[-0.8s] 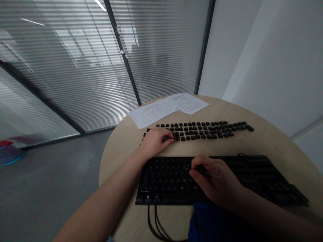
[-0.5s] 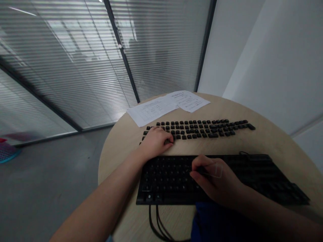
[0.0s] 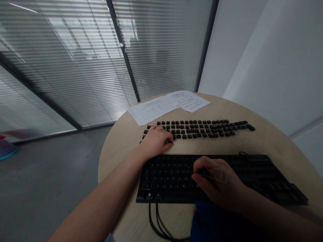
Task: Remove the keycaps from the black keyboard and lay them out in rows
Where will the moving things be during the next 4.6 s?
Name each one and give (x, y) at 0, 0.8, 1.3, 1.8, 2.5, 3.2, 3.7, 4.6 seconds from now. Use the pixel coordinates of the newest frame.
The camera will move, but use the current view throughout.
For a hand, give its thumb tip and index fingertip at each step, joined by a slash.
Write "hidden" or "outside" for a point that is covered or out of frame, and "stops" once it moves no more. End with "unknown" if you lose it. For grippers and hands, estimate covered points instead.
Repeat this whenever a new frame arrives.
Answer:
wire keycap puller: (208, 174) (206, 168) (202, 171) (198, 176) (198, 186) (210, 166) (210, 169) (207, 172)
black keycap: hidden hidden hidden hidden hidden (185, 166) (186, 161) (173, 140)
left hand: (170, 144)/(171, 143) (179, 146)/(176, 148) (183, 169)/(181, 174) (184, 170)/(181, 174) (184, 170)/(181, 172) (188, 170)/(189, 168) (184, 165)/(189, 163) (174, 142)/(175, 140)
right hand: (193, 172)/(196, 176) (195, 166)/(198, 171) (189, 178)/(193, 182) (188, 183)/(193, 186) (186, 191)/(191, 192) (195, 168)/(199, 172) (197, 165)/(198, 169) (193, 171)/(196, 176)

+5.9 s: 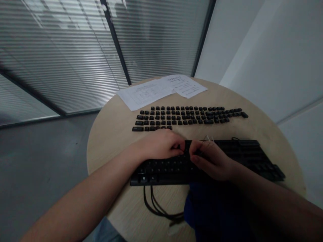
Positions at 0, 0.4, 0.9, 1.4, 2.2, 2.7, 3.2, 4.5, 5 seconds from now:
wire keycap puller: (200, 151) (200, 155) (199, 155) (199, 165) (203, 163) (215, 153) (212, 154) (213, 138) (215, 139)
black keycap: hidden hidden hidden hidden hidden (188, 165) (186, 154) (174, 127) (175, 128)
left hand: (180, 153)/(180, 154) (180, 152)/(182, 154) (181, 153)/(182, 154) (180, 152)/(183, 154) (179, 157)/(182, 153) (181, 158)/(181, 154) (184, 157)/(188, 153) (174, 129)/(176, 128) (173, 127)/(175, 125)
right hand: (188, 158)/(193, 161) (189, 164)/(194, 167) (188, 163)/(194, 166) (187, 171)/(192, 174) (192, 168)/(195, 171) (202, 156)/(201, 162) (197, 155)/(199, 158) (199, 135)/(201, 141) (201, 136)/(202, 142)

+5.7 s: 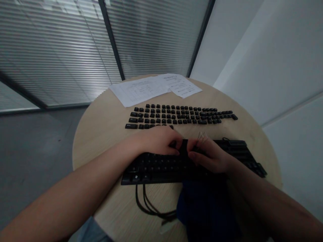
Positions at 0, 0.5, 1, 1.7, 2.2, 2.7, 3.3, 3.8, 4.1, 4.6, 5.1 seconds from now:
wire keycap puller: (197, 147) (197, 151) (196, 154) (202, 162) (205, 166) (214, 159) (220, 163) (233, 146) (231, 145) (231, 147) (237, 147)
black keycap: hidden hidden hidden hidden hidden (189, 163) (190, 153) (180, 120) (178, 126) stops
left hand: (177, 153)/(176, 152) (176, 154)/(176, 153) (176, 154)/(177, 153) (176, 154)/(178, 152) (177, 153)/(177, 152) (175, 152)/(177, 152) (184, 154)/(189, 153) (178, 124)/(182, 121) (176, 129)/(179, 128) (174, 128)/(174, 128) (168, 121)/(168, 122)
right hand: (187, 156)/(192, 159) (185, 161)/(191, 163) (185, 163)/(191, 165) (197, 164)/(196, 167) (193, 170)/(194, 172) (206, 159)/(204, 162) (204, 160)/(205, 162) (219, 143)/(218, 148) (215, 142)/(215, 147) (216, 144)/(217, 149) (222, 145)/(221, 150)

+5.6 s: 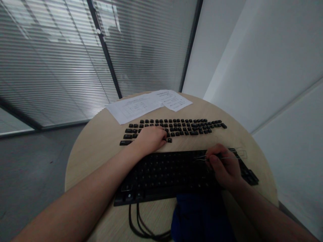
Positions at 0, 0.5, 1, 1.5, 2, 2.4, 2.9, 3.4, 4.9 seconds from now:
wire keycap puller: (220, 156) (219, 156) (219, 157) (220, 156) (206, 161) (204, 164) (202, 173) (202, 168) (202, 171)
left hand: (163, 140)/(163, 141) (167, 142)/(168, 141) (171, 142)/(168, 141) (170, 141)/(167, 140) (177, 165)/(180, 161) (178, 172)/(173, 170) (178, 172)/(173, 168) (178, 172)/(174, 169) (179, 175)/(178, 175)
right hand: (207, 155)/(207, 161) (207, 156)/(207, 161) (207, 157)/(207, 163) (207, 157)/(207, 163) (197, 165)/(199, 170) (194, 171)/(195, 175) (193, 179)/(195, 181) (192, 175)/(194, 178) (193, 178)/(195, 181)

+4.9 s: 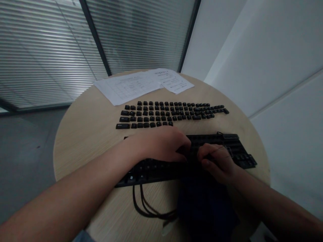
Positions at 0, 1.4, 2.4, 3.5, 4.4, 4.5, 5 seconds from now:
wire keycap puller: (208, 155) (225, 147) (227, 138) (231, 132) (211, 146) (210, 147) (211, 158)
black keycap: hidden (187, 156) (177, 108) (177, 120) (176, 123) stops
left hand: (183, 158)/(181, 159) (182, 162)/(181, 161) (176, 115)/(175, 112) (174, 118)/(175, 117) (180, 149)/(182, 150) stops
right hand: (200, 161)/(201, 165) (215, 150)/(212, 154) (213, 136)/(213, 140) (218, 130)/(217, 136) (202, 150)/(201, 154) (203, 152)/(202, 156) (200, 165)/(203, 167)

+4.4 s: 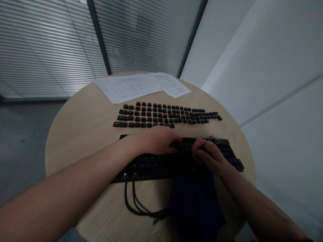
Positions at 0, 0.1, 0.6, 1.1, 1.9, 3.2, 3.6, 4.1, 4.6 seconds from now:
wire keycap puller: (203, 149) (202, 150) (203, 160) (216, 147) (213, 152) (231, 136) (228, 136) stops
black keycap: hidden hidden hidden (193, 161) (189, 151) (176, 124) (177, 124) hidden hidden
left hand: (174, 150)/(177, 151) (174, 150)/(177, 151) (174, 151)/(177, 151) (174, 151)/(177, 151) (181, 154)/(186, 153) (176, 127)/(177, 127) (175, 125)/(177, 124) (179, 127)/(182, 125) (178, 126)/(179, 126)
right hand: (195, 152)/(194, 156) (195, 154)/(195, 158) (192, 166)/(195, 168) (210, 150)/(205, 156) (201, 152)/(201, 155) (219, 134)/(216, 141) (217, 133)/(214, 140) stops

